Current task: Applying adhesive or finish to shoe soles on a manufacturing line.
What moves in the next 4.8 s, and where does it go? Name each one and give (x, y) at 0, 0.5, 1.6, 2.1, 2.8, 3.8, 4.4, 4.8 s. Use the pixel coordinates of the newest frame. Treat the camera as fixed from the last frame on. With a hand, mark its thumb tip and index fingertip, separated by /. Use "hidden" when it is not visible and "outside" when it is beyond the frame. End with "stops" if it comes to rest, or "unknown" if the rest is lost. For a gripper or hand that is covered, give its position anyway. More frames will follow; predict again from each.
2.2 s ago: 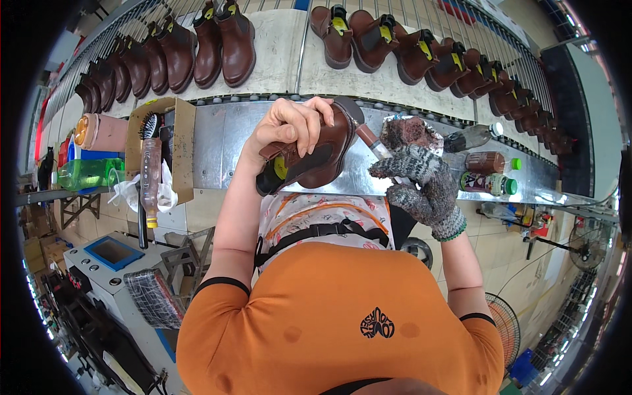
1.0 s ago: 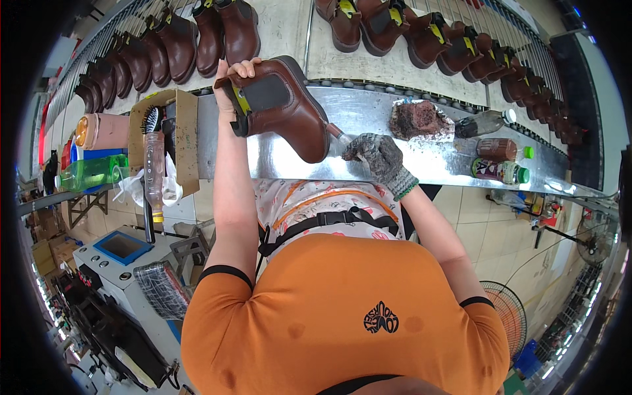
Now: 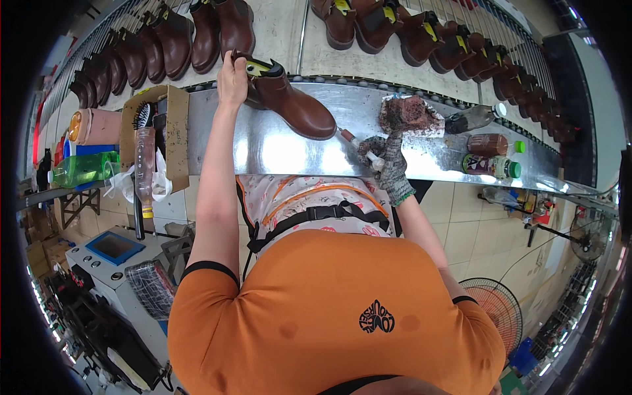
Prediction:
syringe applicator with brown liquid: (354, 141) (364, 130) (359, 162) (370, 170) (405, 145) (405, 145) (401, 150) (407, 150)
brown leather ankle boot: (288, 102) (291, 120) (309, 131) (310, 124) (289, 13) (318, 14) stops
brown leather ankle boot: (236, 27) (236, 27) (236, 27) (236, 27) (236, 27) (252, 40) (285, 115) (289, 111)
left hand: (241, 55)/(239, 54) (269, 113)/(240, 109) (313, 165)/(290, 146) (310, 141)/(298, 136) (305, 20)/(284, 20) (263, 47)/(243, 50) (278, 59)/(294, 55) (278, 46)/(295, 84)
right hand: (399, 131)/(365, 147) (389, 130)/(364, 139) (369, 174)/(367, 173) (384, 193)/(375, 192) (390, 151)/(398, 141) (391, 152)/(393, 145) (390, 164)/(403, 145) (398, 169)/(412, 148)

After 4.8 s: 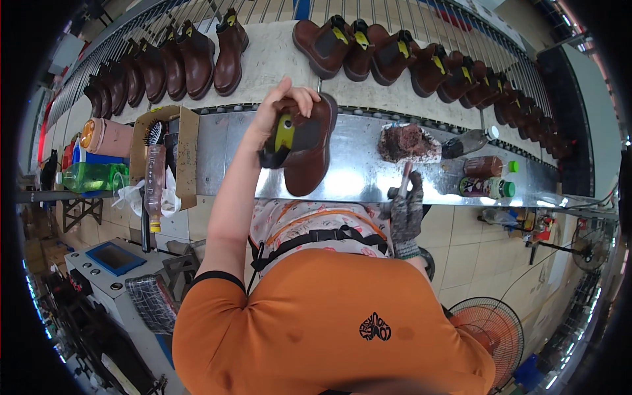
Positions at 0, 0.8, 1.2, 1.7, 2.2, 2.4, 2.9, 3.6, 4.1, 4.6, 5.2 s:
syringe applicator with brown liquid: (406, 176) (378, 153) (368, 152) (367, 151) (329, 149) (329, 152) (338, 163) (361, 160) (357, 154) (346, 167) (363, 193)
brown leather ankle boot: (304, 141) (309, 157) (308, 155) (306, 154) (283, 131) (279, 126) (287, 125) (291, 130) (307, 151) (311, 154) (315, 151)
left hand: (288, 78)/(303, 114) (287, 147)/(296, 161) (285, 152)/(295, 161) (278, 146)/(290, 158) (228, 88)/(250, 113) (226, 76)/(246, 97) (232, 68)/(255, 77) (260, 101)/(239, 89) (288, 163)/(269, 150) (304, 190)/(296, 176) (315, 175)/(306, 168)
right hand: (397, 194)/(411, 174) (384, 199)/(382, 176) (375, 200)/(370, 175) (382, 187)/(372, 178) (345, 166)/(341, 170) (344, 164)/(337, 172) (355, 166)/(344, 177) (396, 155)/(368, 167) (364, 164)/(356, 167) (359, 175)/(352, 180) (372, 217)/(371, 211)

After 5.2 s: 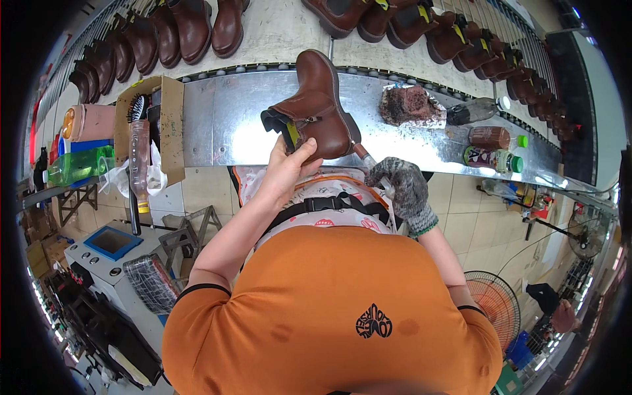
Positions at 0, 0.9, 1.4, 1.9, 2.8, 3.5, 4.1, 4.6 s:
syringe applicator with brown liquid: (366, 158) (416, 136) (404, 146) (405, 149) (403, 144) (409, 136) (372, 110) (361, 107)
brown leather ankle boot: (314, 112) (295, 41) outside (298, 7) stops
brown leather ankle boot: (228, 24) (228, 24) (228, 24) (235, 8) (281, 113) (293, 106) (300, 112) (300, 111)
left hand: (314, 139)/(304, 131) (282, 44)/(287, 45) outside (252, 27)/(223, 19) (261, 87)/(261, 77) (240, 63)/(264, 98) (261, 90)/(279, 113) (263, 90)/(279, 115)
right hand: (377, 185)/(375, 178) (405, 152)/(421, 134) (392, 150)/(392, 149) (391, 152)/(392, 150) (391, 155)/(410, 135) (397, 158)/(407, 141) (375, 160)/(377, 135) (366, 156)/(366, 133)

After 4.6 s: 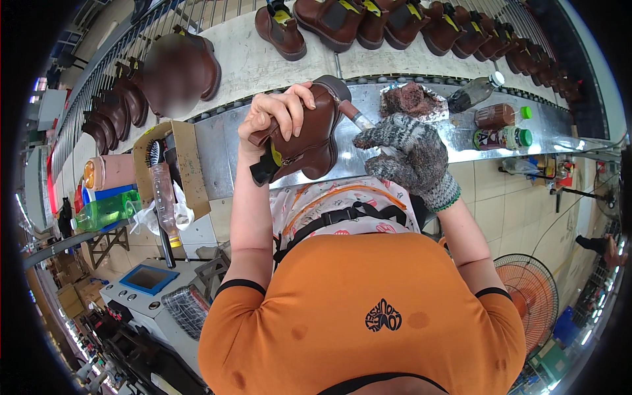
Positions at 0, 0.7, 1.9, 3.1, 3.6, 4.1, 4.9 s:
syringe applicator with brown liquid: (357, 117) (317, 120) (338, 149) (359, 130) (365, 148) (384, 160) (377, 159)
brown leather ankle boot: (301, 133) (275, 119) (268, 118) (300, 138) (321, 138) (325, 132) (308, 115)
left hand: (263, 122)/(283, 140) (210, 97)/(236, 117) (199, 89)/(222, 95) (276, 151)/(243, 141) (326, 172)/(312, 156) (325, 150)/(322, 146) (285, 124)/(308, 123)
right hand: (372, 162)/(367, 141) (334, 142)/(327, 143) (355, 153)/(349, 165) (377, 129)/(363, 140) (383, 158)/(378, 155) (397, 182)/(393, 184) (396, 182)/(388, 180)

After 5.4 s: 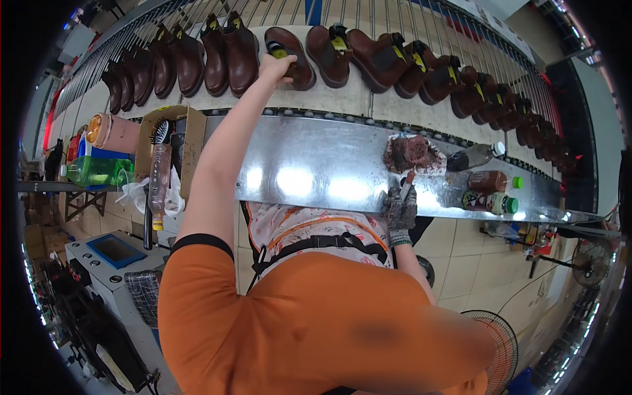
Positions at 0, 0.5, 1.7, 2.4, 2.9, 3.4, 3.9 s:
syringe applicator with brown liquid: (407, 185) (406, 194) (400, 192) (408, 184) (402, 172) (377, 173) (371, 169)
brown leather ankle boot: (290, 58) (311, 60) stops
brown leather ankle boot: (242, 59) (242, 59) (303, 155) (319, 154) (318, 173) stops
left hand: (298, 56)/(283, 55) (263, 38)/(229, 41) (294, 159)/(284, 137) (270, 99)/(294, 138) (287, 168)/(297, 175) unknown
right hand: (394, 191)/(401, 181) (392, 197)/(397, 192) (391, 196)/(401, 187) (395, 202)/(415, 183) (404, 203)/(401, 193) (382, 219)/(381, 197) (380, 204)/(377, 197)

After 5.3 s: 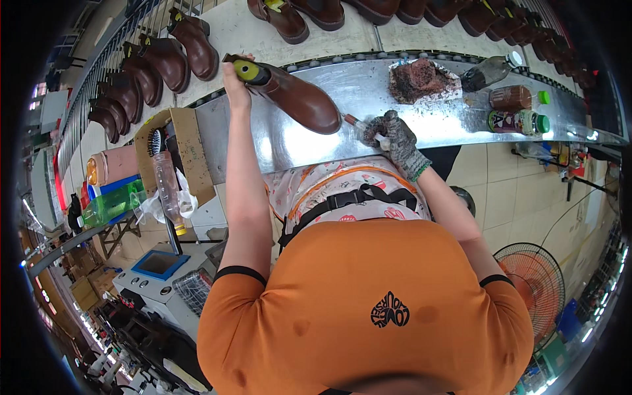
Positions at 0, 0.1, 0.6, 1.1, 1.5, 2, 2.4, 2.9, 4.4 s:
syringe applicator with brown liquid: (357, 124) (356, 126) (378, 116) (369, 102) (355, 116) (380, 141) (391, 148) (401, 150) (424, 129)
brown leather ankle boot: (291, 97) (290, 98) (290, 100) (315, 115) (320, 119) (328, 115) (327, 111) (322, 106) (251, 29)
left hand: (221, 61)/(244, 55) (224, 63)/(237, 61) (249, 83)/(236, 81) (299, 140)/(277, 134) (320, 163)/(308, 146) (336, 155)/(320, 141) (329, 137)/(323, 129) (307, 126)/(318, 120) (227, 48)/(195, 53)
right hand: (376, 122)/(370, 133) (378, 121)/(369, 134) (404, 108)/(383, 126) (382, 111)/(367, 119) (368, 134)/(356, 109) (397, 155)/(386, 144) (407, 170)/(399, 173) (452, 152)/(420, 162) (409, 132)/(415, 124)

